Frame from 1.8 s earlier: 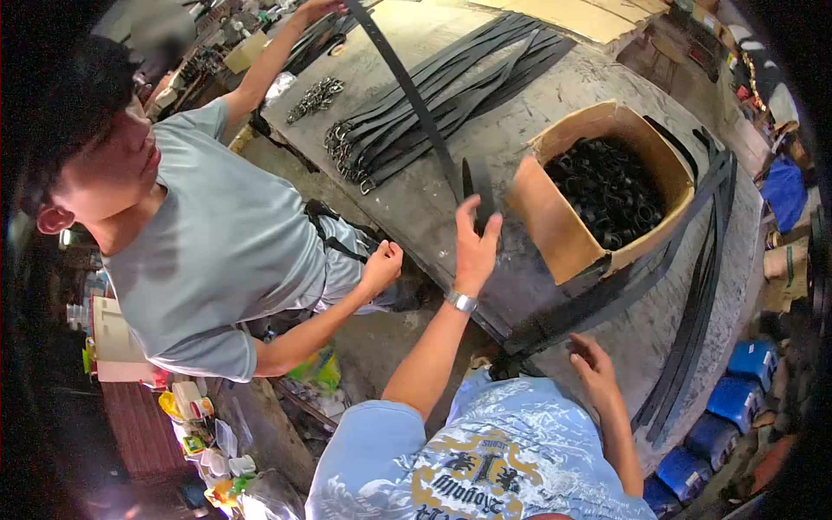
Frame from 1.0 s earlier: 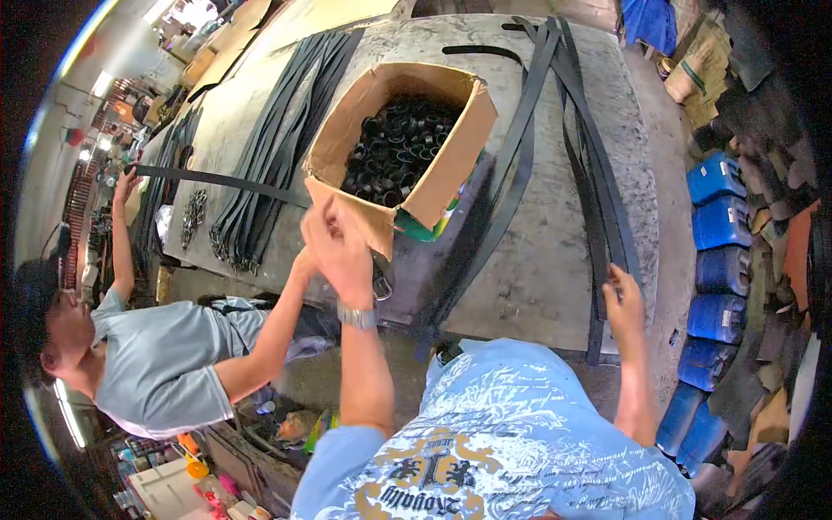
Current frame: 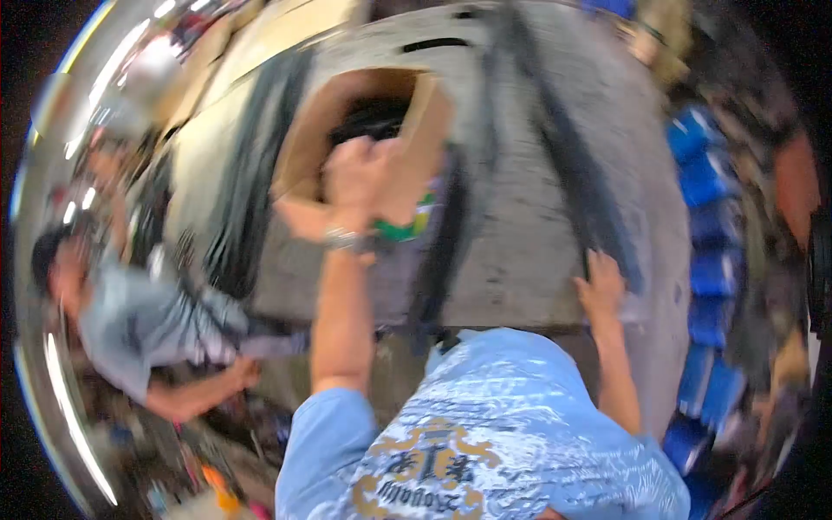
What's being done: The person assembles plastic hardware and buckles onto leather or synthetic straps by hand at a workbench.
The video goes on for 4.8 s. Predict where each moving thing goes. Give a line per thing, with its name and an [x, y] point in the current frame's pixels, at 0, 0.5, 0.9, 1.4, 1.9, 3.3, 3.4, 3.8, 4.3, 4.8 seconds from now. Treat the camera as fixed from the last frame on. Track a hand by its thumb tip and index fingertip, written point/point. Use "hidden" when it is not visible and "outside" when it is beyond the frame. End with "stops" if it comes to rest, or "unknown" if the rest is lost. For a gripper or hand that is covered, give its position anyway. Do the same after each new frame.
black leather strap: hidden hidden hidden [556, 182] [546, 186] [538, 188] [534, 187] stops
small black keeper loop: hidden hidden hidden [457, 266] [499, 297] [510, 276] [510, 274] [512, 271] [513, 273] [516, 254]
left hand: [394, 143]/[372, 158] [385, 150]/[369, 165] [380, 146]/[370, 148] [472, 268]/[467, 256] [514, 300]/[511, 290] [520, 279]/[521, 277] [520, 278]/[521, 273] [518, 282]/[519, 271] [518, 281]/[521, 273] [519, 267]/[521, 256]
right hand: [582, 278]/[595, 252] [623, 251]/[631, 237] [611, 230]/[608, 230] [553, 266]/[553, 261] [530, 262]/[532, 260] [528, 240]/[529, 249] stops

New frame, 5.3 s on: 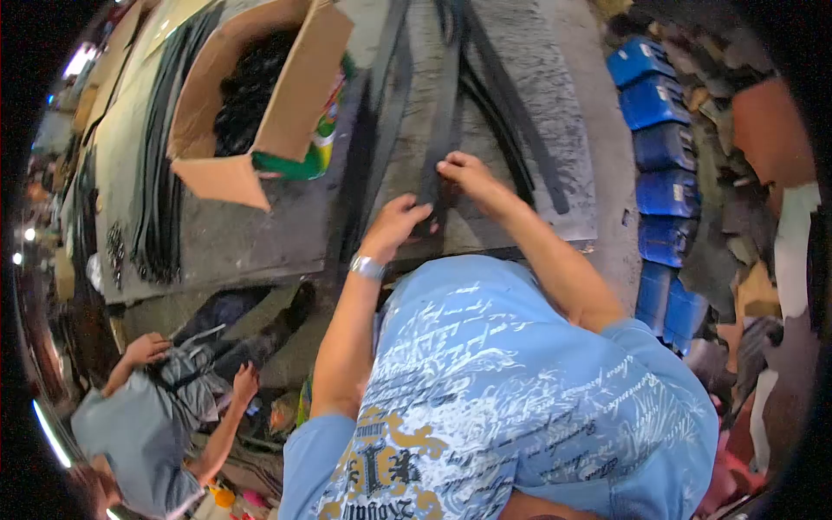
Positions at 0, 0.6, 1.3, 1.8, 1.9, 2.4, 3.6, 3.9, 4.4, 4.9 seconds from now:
black leather strap: [447, 97] [460, 106] [487, 102] [520, 97] stops
small black keeper loop: [431, 198] [427, 226] [493, 191] [476, 193] [444, 181] hidden hidden hidden hidden hidden
small black keeper loop: hidden hidden hidden hidden hidden hidden hidden [431, 193] [443, 200] [449, 204]
left hand: [429, 208]/[429, 211] [431, 227]/[427, 228] [515, 199]/[505, 194] [492, 196]/[485, 188] [457, 183]/[448, 171] [268, 95]/[273, 89] [301, 97]/[301, 80] [434, 202]/[429, 178] [432, 196]/[451, 203] [439, 199]/[452, 206]
right hand: [439, 168]/[439, 172] [522, 170]/[529, 164] [522, 174]/[522, 169] [501, 201]/[501, 196] [508, 200]/[508, 194] [504, 207]/[502, 201] [498, 179]/[511, 158] [490, 162]/[492, 150] [470, 160]/[467, 156] [462, 167]/[457, 166]

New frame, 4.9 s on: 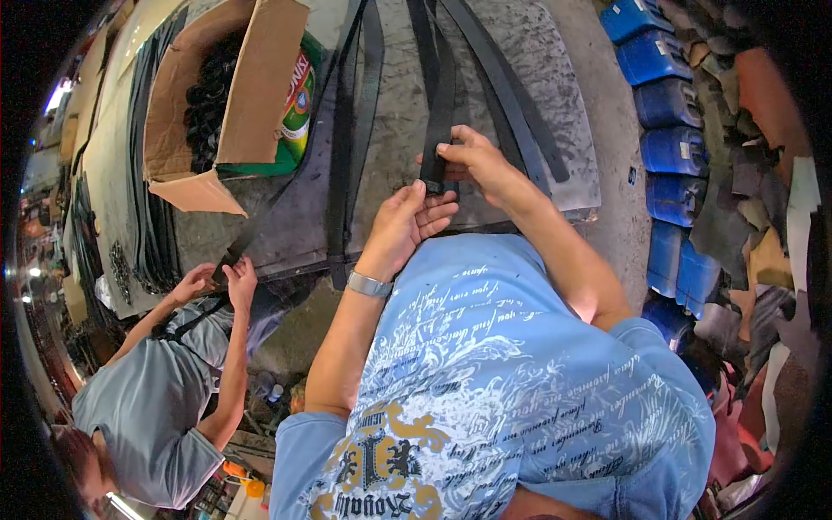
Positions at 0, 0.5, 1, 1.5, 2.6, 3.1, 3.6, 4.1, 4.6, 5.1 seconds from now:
black leather strap: [494, 71] [494, 71] [503, 76] [480, 83] [488, 67] [447, 64] [410, 133] [322, 105] [326, 116] [330, 119]
black leather strap: [445, 78] [455, 91] [452, 97] [452, 97] [452, 97] [452, 97] [452, 97] [452, 97] [444, 86] [463, 102]
small black keeper loop: [430, 186] [429, 209] [453, 180] [461, 194] [459, 156] [444, 179] [375, 284] [319, 247] [315, 249] hidden
left hand: [418, 182]/[435, 187] [419, 198]/[425, 209] [442, 180]/[451, 180] [452, 190]/[459, 190] [464, 162]/[464, 149] [442, 192]/[443, 182] [351, 388]/[343, 380] [323, 257]/[311, 240] [320, 251]/[307, 238] [432, 182]/[414, 168]
right hand: [440, 145]/[435, 144] [469, 166]/[472, 152] [522, 149]/[527, 148] [460, 123]/[461, 126] [472, 122]/[447, 138] [457, 105]/[450, 107] outside outside [453, 136]/[456, 133] [475, 141]/[477, 137]

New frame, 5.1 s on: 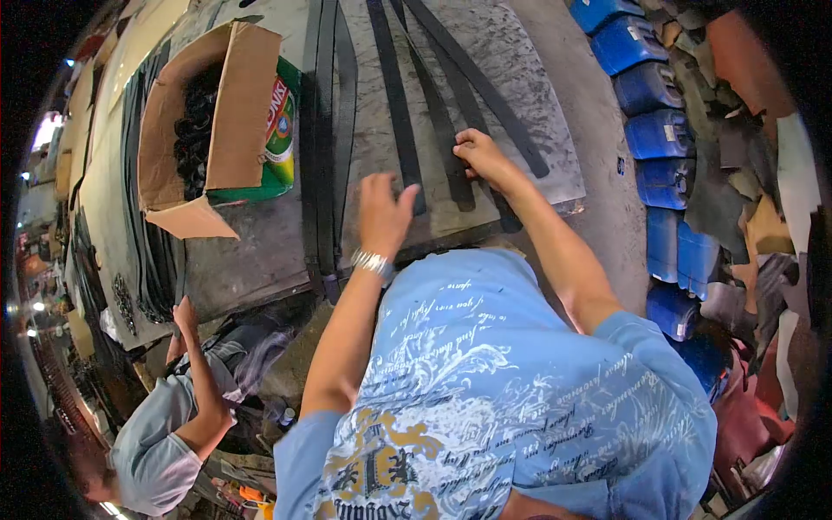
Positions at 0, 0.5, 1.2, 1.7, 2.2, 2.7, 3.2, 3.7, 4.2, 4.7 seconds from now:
black leather strap: [435, 110] [434, 106] [402, 80] [383, 64] [358, 60] [347, 56] [367, 82] [376, 90] stops
black leather strap: [397, 104] [395, 106] [392, 89] [402, 56] stops
small black keeper loop: hidden hidden hidden hidden [185, 123] [328, 186] [369, 207] [386, 201] [385, 166] [386, 180]
left hand: [412, 191]/[393, 179] [406, 172]/[401, 164] [410, 169]/[407, 157] [178, 127]/[171, 109] [187, 125]/[186, 117] [321, 189]/[332, 169] [360, 211]/[365, 193] [384, 201]/[390, 193] [389, 175]/[385, 158] [392, 186]/[389, 168]
right hand: [452, 147]/[454, 143] [453, 149]/[455, 144] [423, 161]/[427, 154] [424, 162]/[428, 157] [402, 152]/[410, 150] [380, 117]/[388, 119] [384, 133]/[396, 132] [386, 145]/[398, 142] [390, 143]/[390, 156] [385, 147]/[392, 153]

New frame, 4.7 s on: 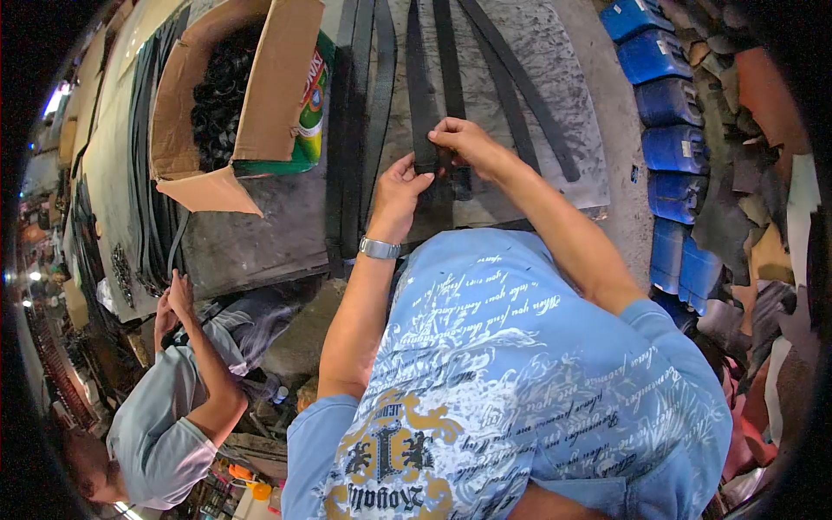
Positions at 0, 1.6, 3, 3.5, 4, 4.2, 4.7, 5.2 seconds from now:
black leather strap: [417, 78] [337, 76] [346, 87] stops
black leather strap: [450, 78] [450, 78] [438, 45] [476, 45] [478, 61] [478, 61] [467, 31] [468, 74]
black leather strap: [507, 104] [507, 104] [507, 104] [507, 104] [507, 104] [507, 104] [575, 48] [623, 93]
black leather strap: [524, 81] [524, 81] [524, 81] [524, 81] [524, 81] [524, 81] [527, 46] [578, 83]
small black keeper loop: [425, 166] [332, 255] hidden hidden hidden hidden hidden hidden
left hand: [431, 173]/[428, 154] [331, 251]/[320, 234] [237, 144]/[228, 129] [224, 124]/[209, 114] [194, 109]/[175, 100] [268, 91]/[249, 75] [519, 147]/[498, 123] [478, 156]/[469, 141]
right hand: [429, 133]/[434, 140] outside [484, 163]/[492, 154] [536, 145]/[533, 127] [518, 172]/[532, 142] [538, 165]/[558, 136] [547, 182]/[551, 165] [562, 187]/[559, 172]

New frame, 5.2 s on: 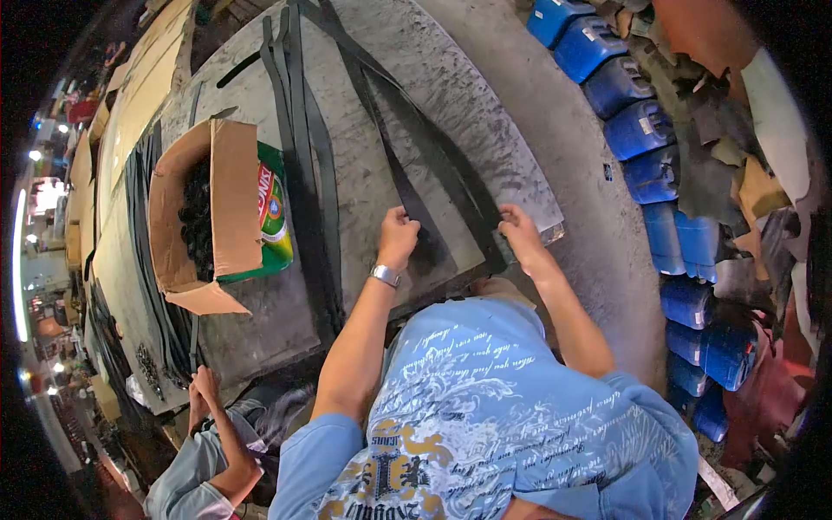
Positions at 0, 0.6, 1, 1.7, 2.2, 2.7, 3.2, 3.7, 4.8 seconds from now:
black leather strap: [389, 149] [390, 157] [371, 135] [359, 102] [356, 127] [342, 118] [341, 109] [354, 113] [330, 155]
black leather strap: [429, 149] [404, 160] [359, 114] [359, 114] [308, 152] [317, 138] [309, 143] [305, 161] [228, 242]
black leather strap: [438, 139] [413, 155] [217, 250] stops
left hand: [419, 221]/[410, 209] [414, 243]/[413, 246] [431, 256]/[421, 250] [426, 231]/[407, 218] [419, 233]/[402, 221] [417, 238]/[400, 223] [409, 235]/[395, 221] [406, 227]/[395, 212] [366, 252]/[379, 253]
right hand: [502, 224]/[498, 210] [454, 259]/[459, 240] [471, 248]/[477, 221] [448, 233]/[457, 200] [434, 211]/[444, 186] [449, 167]/[453, 142] [471, 205]/[476, 180] [458, 217]/[467, 188] [381, 222]/[385, 222]

